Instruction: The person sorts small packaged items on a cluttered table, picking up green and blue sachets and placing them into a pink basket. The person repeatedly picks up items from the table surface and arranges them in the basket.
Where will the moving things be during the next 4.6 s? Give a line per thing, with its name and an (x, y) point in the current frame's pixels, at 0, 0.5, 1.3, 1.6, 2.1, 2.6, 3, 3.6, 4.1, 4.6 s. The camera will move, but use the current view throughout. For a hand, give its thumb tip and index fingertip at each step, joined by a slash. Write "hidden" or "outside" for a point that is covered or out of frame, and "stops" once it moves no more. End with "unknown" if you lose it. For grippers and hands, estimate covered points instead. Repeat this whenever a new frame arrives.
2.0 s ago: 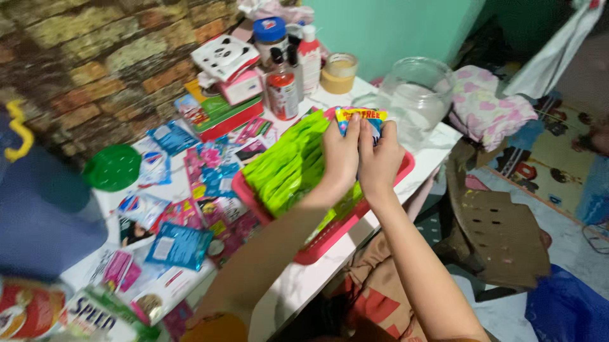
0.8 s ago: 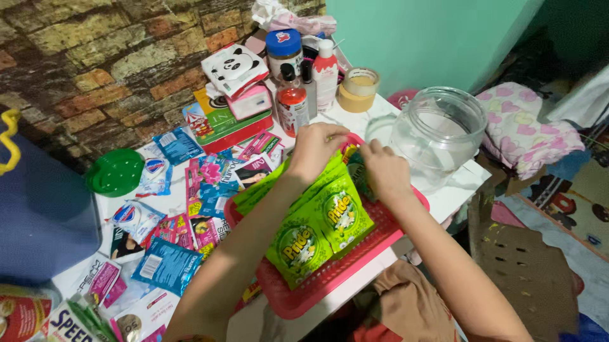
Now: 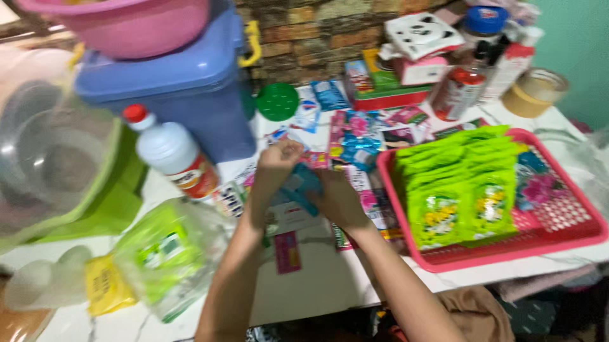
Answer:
blue Downy sachet: (301, 187) (309, 175) (321, 151) (321, 147) (330, 136) (323, 127) (323, 146) (513, 164) (542, 169) (528, 173)
left hand: (298, 153)/(299, 151) (306, 195)/(301, 180) (313, 166)/(316, 154) (304, 148)/(295, 129) (331, 134)/(323, 122) (330, 141)/(326, 133) (319, 125)/(334, 129) (508, 120)/(515, 111) (539, 154)/(553, 136) (506, 165)/(519, 161)
right hand: (310, 199)/(317, 173) (315, 176)/(310, 162) (330, 143)/(339, 123) (343, 126)/(318, 128) (343, 130)/(337, 109) (344, 144)/(330, 143) (336, 163)/(338, 177) (549, 172)/(545, 178) (567, 187)/(570, 187) (522, 189)/(528, 190)

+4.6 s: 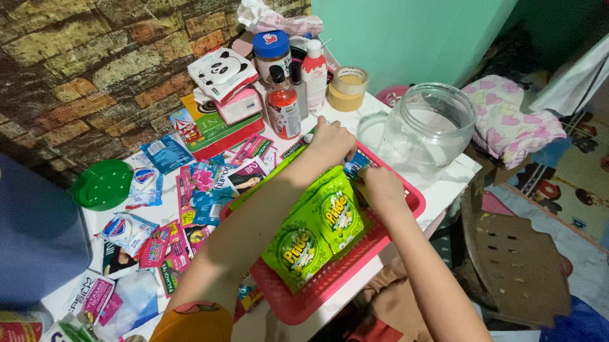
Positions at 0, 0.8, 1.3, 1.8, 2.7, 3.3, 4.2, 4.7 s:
blue Downy sachet: (357, 167) (354, 167) (352, 180) stops
blue Downy sachet: (209, 207) (209, 207) (209, 207) (209, 207) (210, 200) (205, 210) (117, 253) (155, 267)
blue Downy sachet: (207, 179) (207, 179) (204, 182) (200, 186) (174, 226) (158, 277) (147, 283) (147, 283)
left hand: (339, 167)/(346, 160) (341, 144)/(342, 142) (222, 146)/(211, 159) (191, 220)/(179, 186) (165, 244)/(168, 230) (161, 271)/(145, 252) (118, 267)/(99, 239) (120, 253)/(102, 243)
right hand: (357, 185)/(363, 182) (369, 174)/(372, 170) (292, 195)/(296, 191) (192, 278)/(190, 248) (200, 237)/(209, 205) (204, 230)/(203, 210) (110, 279)/(97, 259) (162, 264)/(148, 264)

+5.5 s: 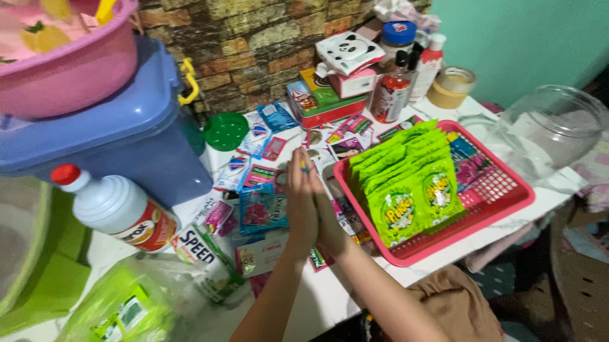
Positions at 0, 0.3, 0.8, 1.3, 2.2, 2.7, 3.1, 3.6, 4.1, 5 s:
blue Downy sachet: (305, 169) (304, 158) (385, 155) (535, 150) (470, 143) (462, 147) (463, 155) stops
blue Downy sachet: (263, 207) (263, 207) (263, 207) (263, 207) (263, 207) (263, 207) (263, 207) (263, 207) (263, 206) (302, 173)
left hand: (317, 175)/(299, 151) (308, 165)/(298, 139) (389, 154)/(390, 129) (496, 129)/(485, 130) (447, 165)/(454, 157) (447, 143)/(459, 133) (395, 133)/(396, 117) (273, 140)/(265, 146) (238, 190)/(234, 193) (311, 189)/(291, 171)
right hand: (314, 172)/(290, 155) (325, 178)/(305, 153) (396, 185)/(367, 164) (548, 163)/(547, 141) (478, 145)/(478, 133) (475, 153)/(469, 142) (478, 182)/(472, 179) (402, 160)/(403, 151) (277, 212)/(272, 197) (314, 169)/(282, 155)

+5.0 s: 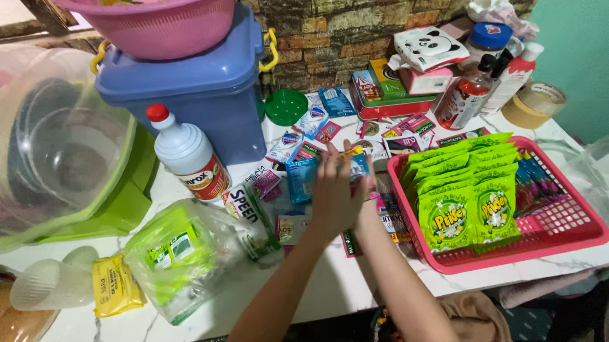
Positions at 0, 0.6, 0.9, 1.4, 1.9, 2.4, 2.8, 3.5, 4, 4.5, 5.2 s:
blue Downy sachet: (355, 165) (376, 150) (368, 154) (370, 145) (352, 135) (363, 157) (476, 160) (600, 174) (580, 156) (569, 159) (539, 189)
left hand: (365, 180)/(349, 159) (385, 170)/(370, 140) (385, 160)/(376, 135) (368, 150)/(362, 125) (360, 150)/(352, 124) (361, 132)/(360, 120) (487, 115)/(481, 112) (515, 205)/(548, 180) (510, 200)/(537, 174) (508, 198)/(524, 177) (514, 186)/(528, 177)
right hand: (370, 162)/(341, 143) (387, 143)/(367, 124) (380, 155)/(360, 136) (376, 163)/(365, 138) (358, 157)/(344, 144) (367, 173)/(364, 156) (484, 172)/(480, 169) outside (596, 162)/(599, 164) (580, 167)/(581, 166) (559, 191)/(548, 181)

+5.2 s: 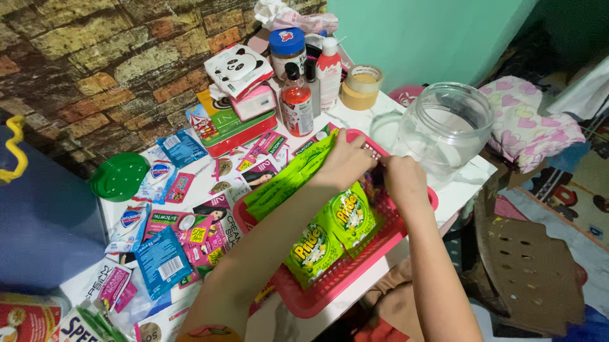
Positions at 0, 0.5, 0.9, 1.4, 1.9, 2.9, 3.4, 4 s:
blue Downy sachet: (255, 282) (255, 282) (255, 282) (255, 282) (234, 264) (106, 247) (127, 252) (191, 240)
left hand: (359, 177)/(366, 166) (362, 190)/(370, 147) (368, 187)/(376, 147) (226, 165)/(230, 140) (116, 270)/(121, 274) (150, 269)/(115, 245) (116, 272)/(131, 260) (144, 191)/(136, 179)
right hand: (391, 171)/(381, 164) (394, 190)/(396, 187) (381, 198)/(388, 202) (268, 235)/(264, 220) (245, 256)/(244, 239) (145, 265)/(134, 252) (190, 238)/(189, 245) (209, 249)/(209, 227)

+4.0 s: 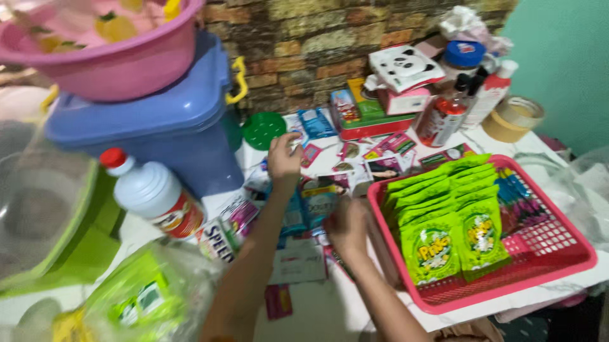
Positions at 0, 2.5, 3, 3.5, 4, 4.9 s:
blue Downy sachet: (322, 202) (307, 216) (316, 209) (309, 190) (336, 200) (366, 197)
blue Downy sachet: (315, 123) (258, 180) (273, 208) (279, 213) stops
left hand: (298, 149)/(295, 137) (265, 192)/(250, 171) (253, 206)/(264, 201) (296, 207)/(287, 183) (328, 205)/(326, 182) (344, 182)/(340, 177)
right hand: (331, 216)/(339, 198) (252, 237)/(249, 216) (316, 212)/(328, 202) (289, 217)/(284, 190) (334, 197)/(329, 183) (365, 210)/(378, 185)

